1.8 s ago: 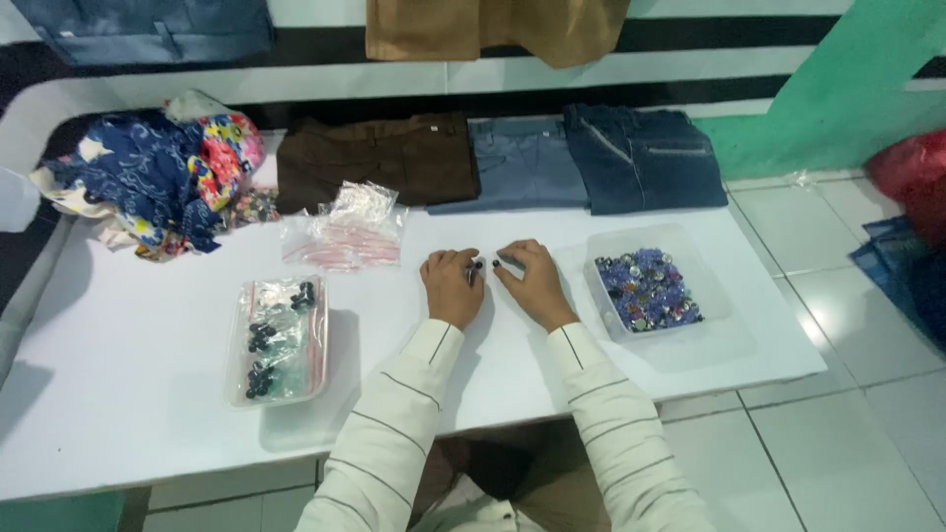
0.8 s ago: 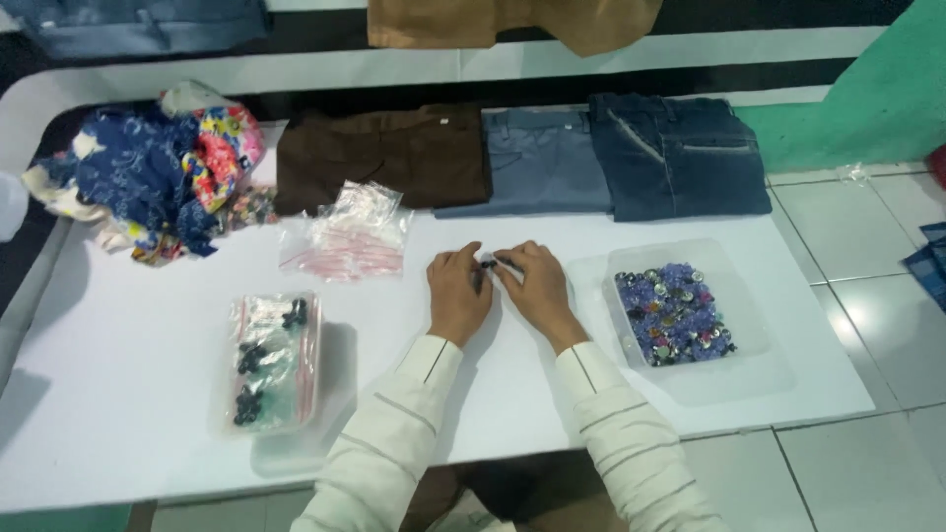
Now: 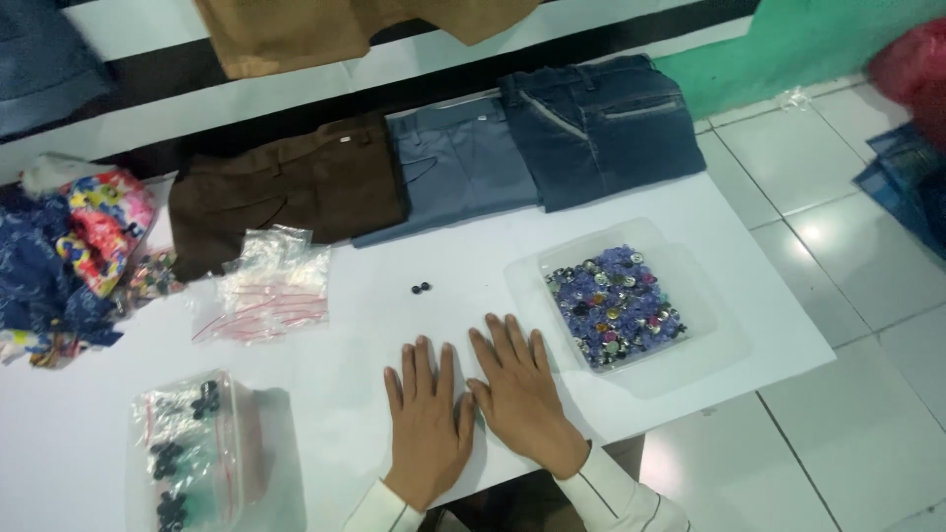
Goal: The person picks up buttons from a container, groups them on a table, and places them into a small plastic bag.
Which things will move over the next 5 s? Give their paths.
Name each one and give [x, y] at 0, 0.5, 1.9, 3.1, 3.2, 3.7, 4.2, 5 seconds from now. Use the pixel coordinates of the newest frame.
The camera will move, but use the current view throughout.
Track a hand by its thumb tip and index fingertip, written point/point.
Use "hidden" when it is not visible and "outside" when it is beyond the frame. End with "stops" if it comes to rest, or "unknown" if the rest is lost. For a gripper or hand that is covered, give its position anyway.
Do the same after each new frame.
left hand: [466, 394]/[448, 346] [546, 355]/[555, 346] [590, 320]/[594, 306] [588, 299]/[592, 296] [588, 296]/[586, 298] [593, 293]/[595, 300] [580, 286]/[578, 294] [599, 289]/[590, 292]
right hand: [472, 376]/[472, 329] [609, 372]/[600, 348] [595, 368]/[622, 342] [616, 348]/[621, 334] stops

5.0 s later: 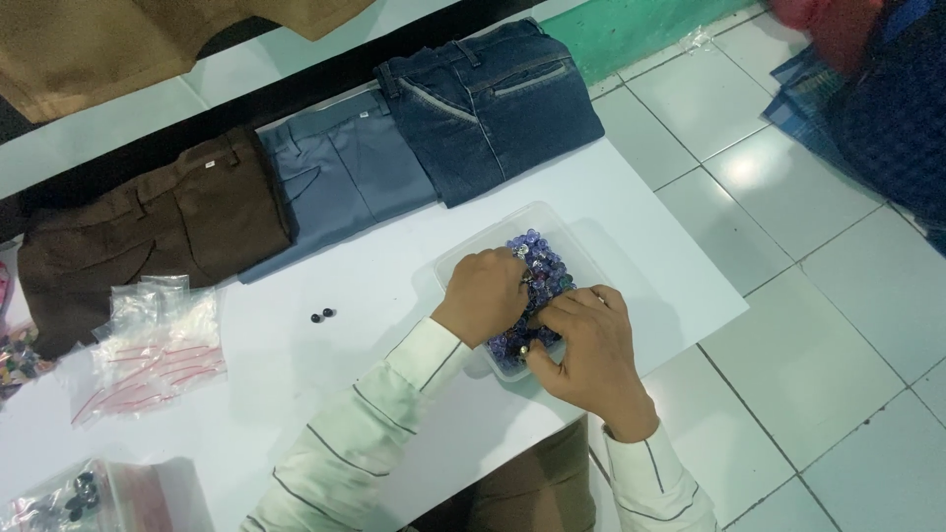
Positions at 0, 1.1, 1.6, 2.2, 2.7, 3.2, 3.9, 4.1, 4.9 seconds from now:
small black button: hidden [463, 282] [451, 280] [453, 280] [452, 281] [456, 279] [455, 285] [446, 297] [319, 352]
small black button: hidden hidden hidden hidden hidden hidden [471, 279] [462, 289] [342, 339]
left hand: [516, 285]/[507, 289] [464, 289]/[464, 280] [453, 285]/[454, 278] [454, 285]/[457, 278] [453, 285]/[457, 278] [455, 286]/[460, 275] [457, 292]/[454, 278] [448, 306]/[448, 294] [322, 362]/[314, 347]
right hand: [535, 346]/[537, 339] [533, 313]/[529, 300] [510, 294]/[508, 283] [528, 288]/[522, 283] [506, 272]/[498, 258] [515, 294]/[509, 278] [475, 292]/[466, 276] [461, 302]/[450, 289] [334, 351]/[335, 338]

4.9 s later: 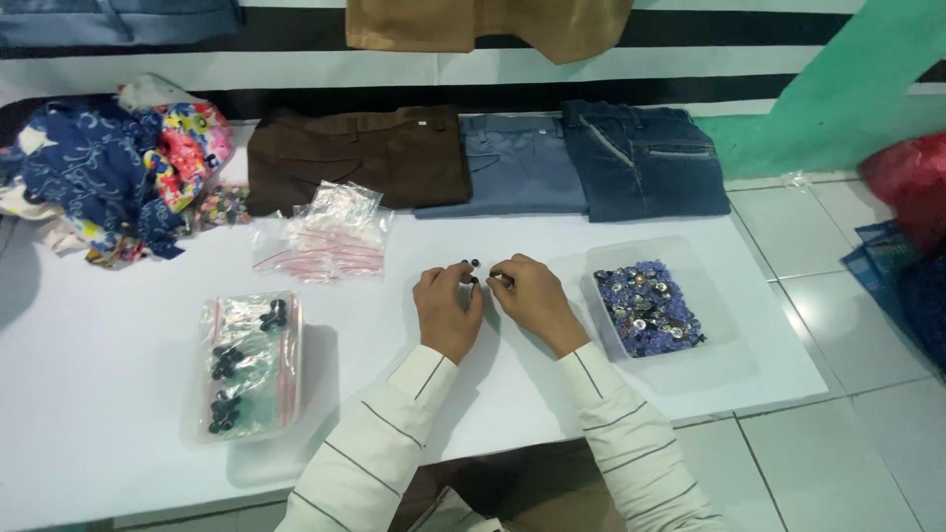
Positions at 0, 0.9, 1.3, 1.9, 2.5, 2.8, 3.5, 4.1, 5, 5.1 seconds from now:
left hand: [474, 288]/[474, 273] [468, 283]/[470, 275] [471, 281]/[467, 265] [471, 284]/[470, 270] [491, 296]/[492, 284] [535, 323]/[554, 313] [645, 270]/[668, 264] [615, 268]/[636, 259] [650, 272]/[650, 264] [649, 268]/[650, 262]
right hand: [492, 281]/[492, 273] [485, 276]/[484, 273] [487, 273]/[489, 269] [493, 278]/[490, 267] [507, 304]/[504, 283] [535, 383]/[534, 363] [675, 312]/[651, 303] [667, 310]/[656, 306] [659, 270]/[652, 265] [663, 275]/[658, 270]

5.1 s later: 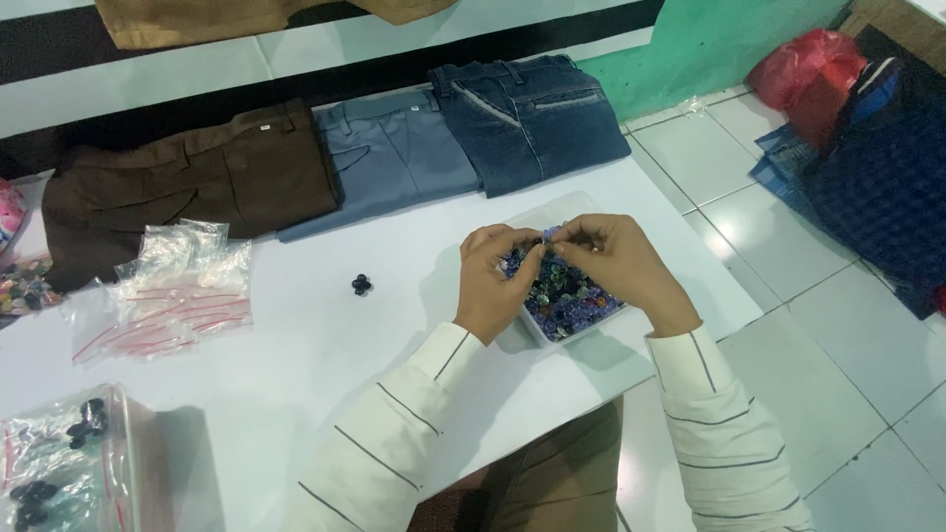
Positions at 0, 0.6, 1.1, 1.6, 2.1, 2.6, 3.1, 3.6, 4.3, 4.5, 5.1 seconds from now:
small black button: [541, 241] [534, 241] [535, 245] [534, 244] [480, 259] [373, 296] [355, 301] stops
small black button: hidden hidden hidden [557, 238] [488, 254] [382, 290] [361, 299] [368, 299] stops
left hand: [540, 244]/[541, 235] [534, 247]/[537, 235] [534, 251]/[537, 240] [532, 251]/[541, 235] [481, 265]/[483, 251] [372, 307]/[373, 296] [356, 315]/[353, 299] [355, 312]/[346, 291] [352, 309]/[348, 294] [353, 311]/[349, 295] [443, 332]/[456, 320]
right hand: [558, 247]/[553, 242] [576, 256]/[565, 247] [564, 259]/[548, 253] [563, 246]/[552, 233] [490, 261]/[478, 253] [381, 298]/[373, 289] [367, 310]/[364, 298] [371, 303]/[364, 289] [377, 303]/[368, 287] [379, 311]/[373, 290] [457, 402]/[452, 385]

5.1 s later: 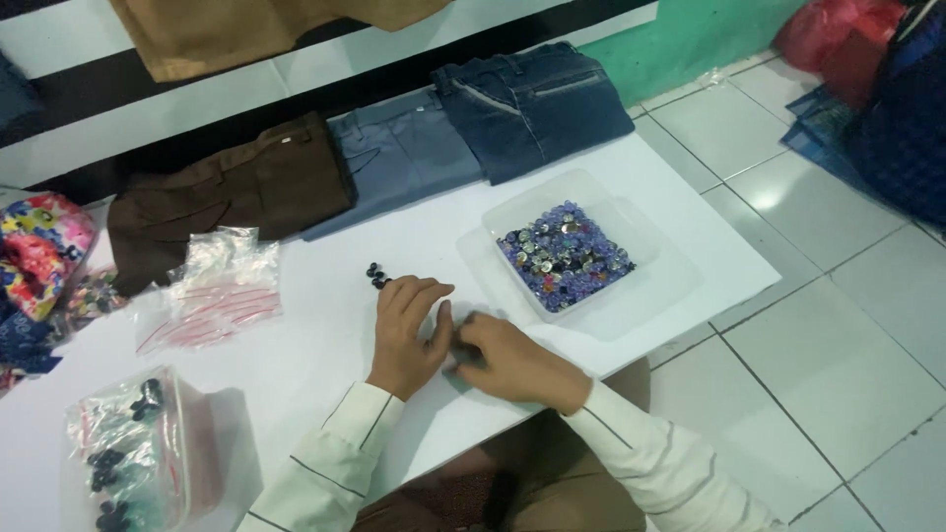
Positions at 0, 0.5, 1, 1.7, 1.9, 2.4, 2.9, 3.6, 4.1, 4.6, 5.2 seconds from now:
small black button: hidden hidden hidden [528, 223] [519, 231] [511, 223] [508, 221] [496, 213] [493, 213] [506, 219] [494, 240]
small black button: hidden hidden hidden hidden hidden hidden hidden hidden hidden [545, 213] [518, 229]
left hand: [444, 303]/[454, 290] [510, 240]/[534, 215] [501, 235]/[520, 221] [522, 235]/[526, 219] [518, 237]/[523, 224] [511, 231]/[515, 217] [511, 226]/[507, 215] [493, 218]/[499, 208] [492, 219]/[497, 208] [508, 225]/[512, 215] [496, 249]/[497, 234]
right hand: [461, 367]/[458, 354] [581, 251]/[571, 244] [553, 244]/[546, 242] [534, 222]/[535, 225] [584, 265]/[590, 261] [557, 228]/[552, 217] [569, 236]/[559, 228] [559, 225]/[553, 216] [535, 224]/[528, 215] [550, 216]/[541, 205] [520, 237]/[505, 219]

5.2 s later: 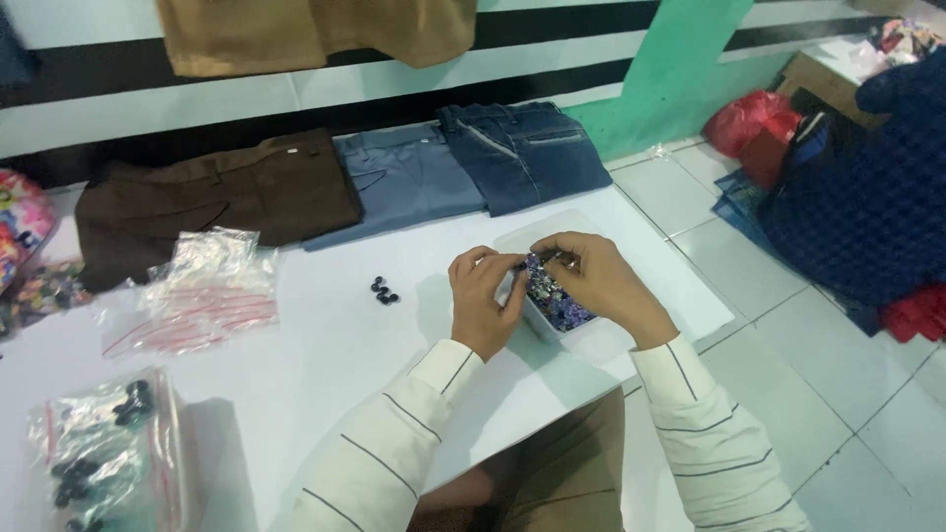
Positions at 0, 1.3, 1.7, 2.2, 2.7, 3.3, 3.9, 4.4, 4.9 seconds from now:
small black button: [522, 265] [389, 320] [391, 321] [394, 323] [397, 318] [388, 319] stops
small black button: [540, 257] [395, 315] stops
small clear zip bag: hidden hidden hidden hidden hidden hidden [228, 287] [351, 256] [387, 266]
left hand: [524, 272]/[526, 259] [390, 330]/[389, 318] [384, 329]/[383, 303] [382, 323]/[379, 296] [383, 308]/[379, 288] [263, 286]/[238, 263] [233, 298]/[236, 297] [348, 255]/[350, 247] [368, 266]/[372, 255]
right hand: [548, 263]/[532, 246] [398, 321]/[388, 312] [412, 299]/[402, 292] [406, 294]/[396, 287] [391, 282]/[380, 275] [387, 286]/[383, 288] [393, 288]/[387, 289] [396, 272]/[408, 219] [403, 255]/[397, 253]

